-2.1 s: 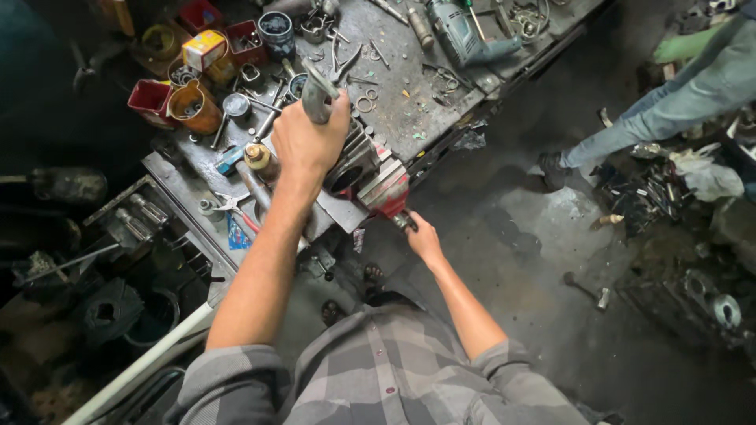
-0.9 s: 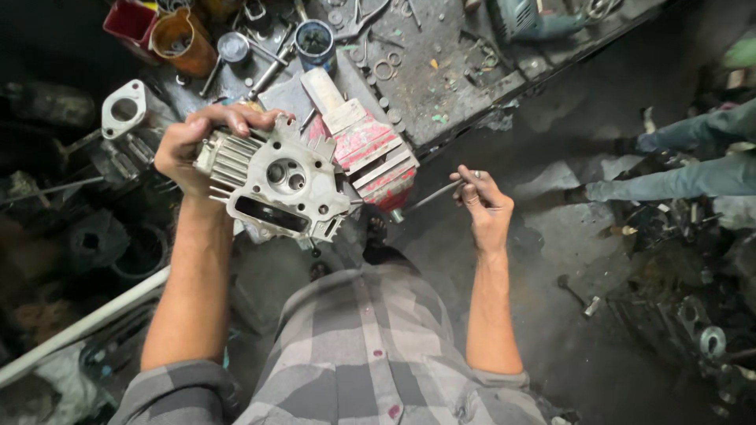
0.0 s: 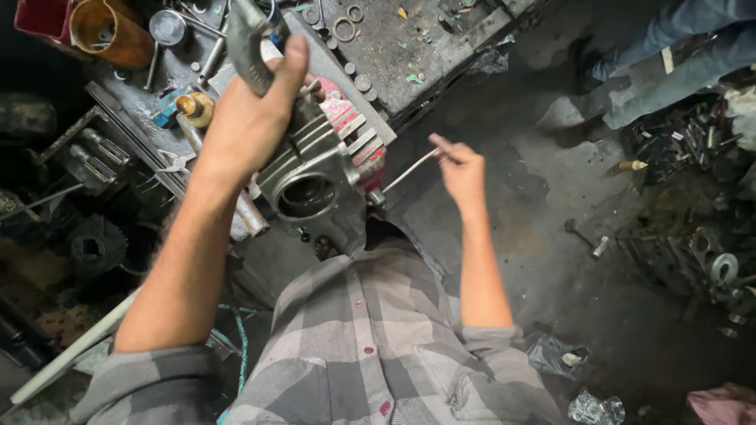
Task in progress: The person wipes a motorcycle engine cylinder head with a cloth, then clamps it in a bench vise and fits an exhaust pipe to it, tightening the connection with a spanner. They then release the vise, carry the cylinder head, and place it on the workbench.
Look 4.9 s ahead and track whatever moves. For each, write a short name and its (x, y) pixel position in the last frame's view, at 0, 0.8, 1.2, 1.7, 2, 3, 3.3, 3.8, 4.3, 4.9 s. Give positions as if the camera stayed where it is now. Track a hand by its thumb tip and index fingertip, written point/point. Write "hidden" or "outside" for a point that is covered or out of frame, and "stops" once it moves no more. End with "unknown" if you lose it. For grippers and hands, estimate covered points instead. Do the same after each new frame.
finned metal cylinder head with curved pipe: (301, 159) (302, 162) (305, 161) (304, 162) (302, 165) (290, 162) (284, 164) (310, 148) (296, 139) (306, 154)
steel vise handle rod: (410, 172) (363, 216) (378, 197) (366, 205) (362, 210) (385, 196) (396, 182) (410, 169) (393, 183) (376, 199)
left hand: (295, 48)/(296, 99) (283, 47)/(284, 83) (287, 49)/(284, 85) (289, 55)/(287, 85) (286, 61)/(287, 87) (243, 116)/(267, 127) (227, 120)/(250, 128) (304, 77)/(316, 85) (308, 71)/(320, 83) (369, 139)/(346, 91)
right hand: (437, 160)/(429, 145) (351, 248)/(356, 235) (397, 192)/(398, 170) (346, 212)/(343, 211) (345, 215)/(336, 222) (379, 197)/(390, 191) (390, 171)/(402, 169) (417, 135)/(436, 151) (403, 149)/(407, 164) (371, 199)/(374, 178)

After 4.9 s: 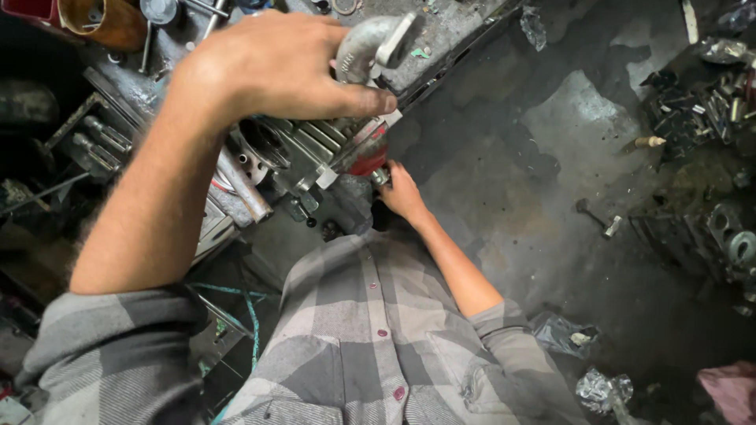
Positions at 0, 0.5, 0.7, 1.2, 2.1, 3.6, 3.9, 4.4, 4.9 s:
finned metal cylinder head with curved pipe: (310, 132) (311, 132) (312, 127) (316, 139) (313, 136) (302, 127) (312, 117) (311, 115) (306, 148)
steel vise handle rod: (384, 181) (385, 181) (386, 176) (368, 183) (340, 205) (385, 189) (383, 190) (378, 177) (386, 195)
left hand: (376, 113)/(350, 63) (355, 131)/(353, 89) (352, 132)/(362, 98) (360, 143)/(369, 95) (365, 138)/(351, 89) (355, 157)/(351, 105) (366, 149)/(358, 109) (365, 148)/(356, 107) (354, 185)/(347, 140)
right hand: (379, 181)/(381, 159) (383, 170)/(388, 171) (382, 171)/(386, 167) (348, 189)/(355, 193) (391, 149)/(391, 165) (379, 179)/(386, 166) (381, 178)/(388, 169) (395, 154)/(403, 150) (404, 161)/(446, 114)

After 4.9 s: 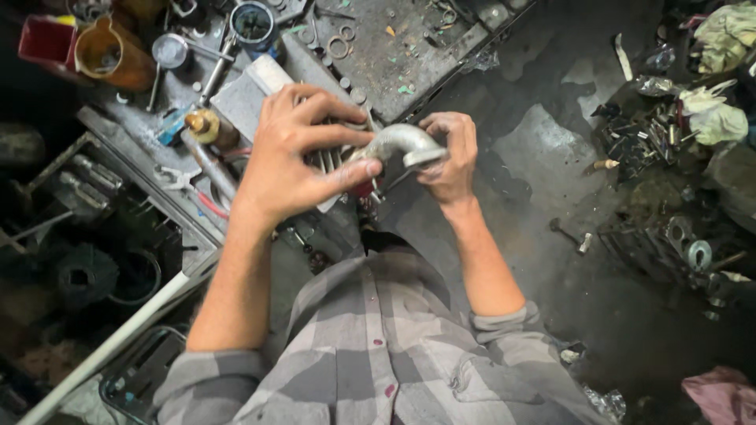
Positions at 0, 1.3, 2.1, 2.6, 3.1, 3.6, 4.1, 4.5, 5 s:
finned metal cylinder head with curved pipe: (337, 148) (338, 135) (327, 133) (332, 132) (325, 140) (327, 138) (326, 135) (331, 136) (330, 130)
left hand: (374, 175)/(367, 141) (331, 192)/(315, 146) (331, 201)/(311, 139) (330, 200)/(314, 140) (318, 201)/(306, 146) (321, 199)/(309, 146) (312, 197)/(310, 141) (318, 195)/(314, 142) (331, 196)/(313, 138)
right hand: (405, 164)/(435, 127) (594, 60)/(606, 47) (708, 38)/(657, 37) (417, 94)/(414, 107) unknown

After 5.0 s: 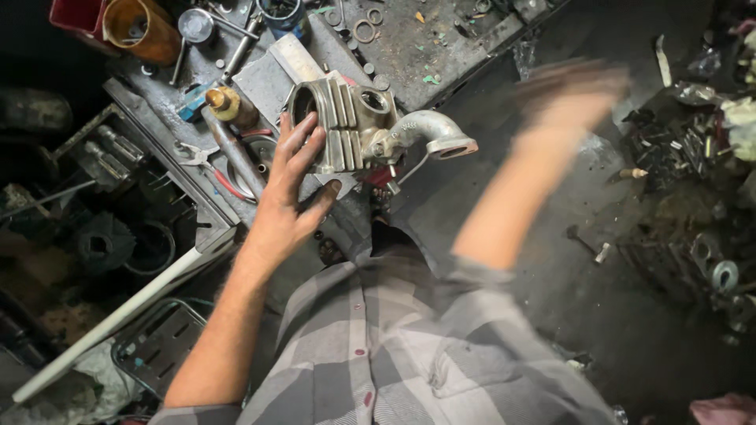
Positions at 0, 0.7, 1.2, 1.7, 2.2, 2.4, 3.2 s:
steel vise handle rod: (412, 171) (412, 171) (406, 169) (396, 184) stops
left hand: (339, 192)/(324, 134) (330, 195)/(316, 137) (332, 194)/(314, 132) (335, 192)/(314, 134) (337, 189)/(316, 132) (337, 189)/(316, 131) (310, 146)/(302, 101)
right hand: (552, 71)/(565, 60) (673, 56)/(675, 43) (421, 126)/(414, 133) unknown

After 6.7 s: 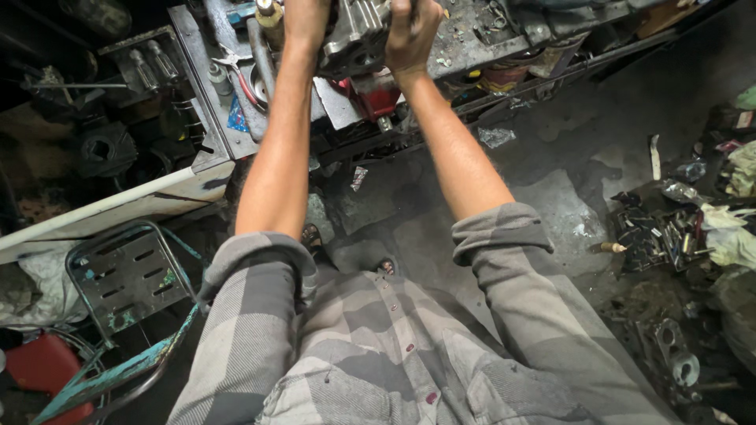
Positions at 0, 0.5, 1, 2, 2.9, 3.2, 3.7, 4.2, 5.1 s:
finned metal cylinder head with curved pipe: hidden (364, 13) (372, 20) (382, 37) (369, 24) (359, 19) (352, 21) (356, 22) (354, 35)
steel vise handle rod: (385, 125) (385, 125) (385, 125) (385, 125) (385, 125) (385, 125) (385, 125) (385, 125) (403, 167)

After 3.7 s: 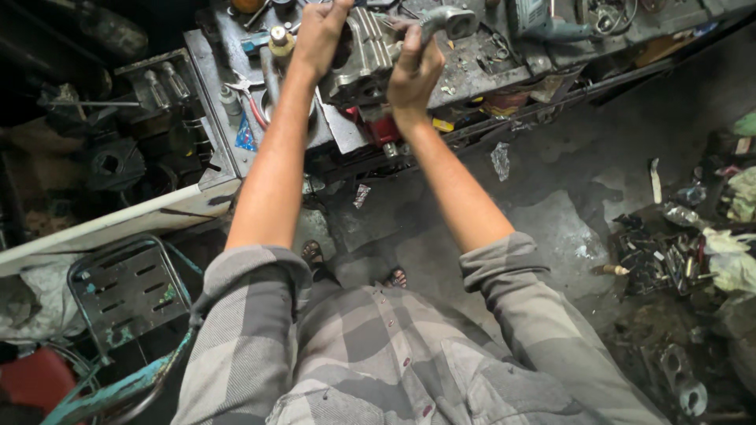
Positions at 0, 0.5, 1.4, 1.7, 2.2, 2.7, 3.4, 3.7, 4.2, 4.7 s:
steel vise handle rod: (391, 150) (391, 150) (405, 189) (396, 192) (394, 191) (394, 191) (397, 173) (398, 170) (386, 183) (386, 183)
left hand: outside/(348, 19) outside (340, 187)/(338, 179) (383, 191)/(387, 175) (401, 187)/(418, 171) (408, 194)/(417, 188) (412, 180)/(421, 177) (399, 174)/(395, 184) (364, 219)/(367, 197) (309, 123)/(314, 108)
right hand: (418, 19)/(399, 19) (416, 41)/(402, 34) (402, 180)/(405, 170) (403, 200)/(410, 191) (395, 184)/(406, 168) (404, 175)/(397, 169) (418, 158)/(406, 149) (419, 154)/(397, 157) (382, 199)/(382, 193) (424, 208)/(431, 202)

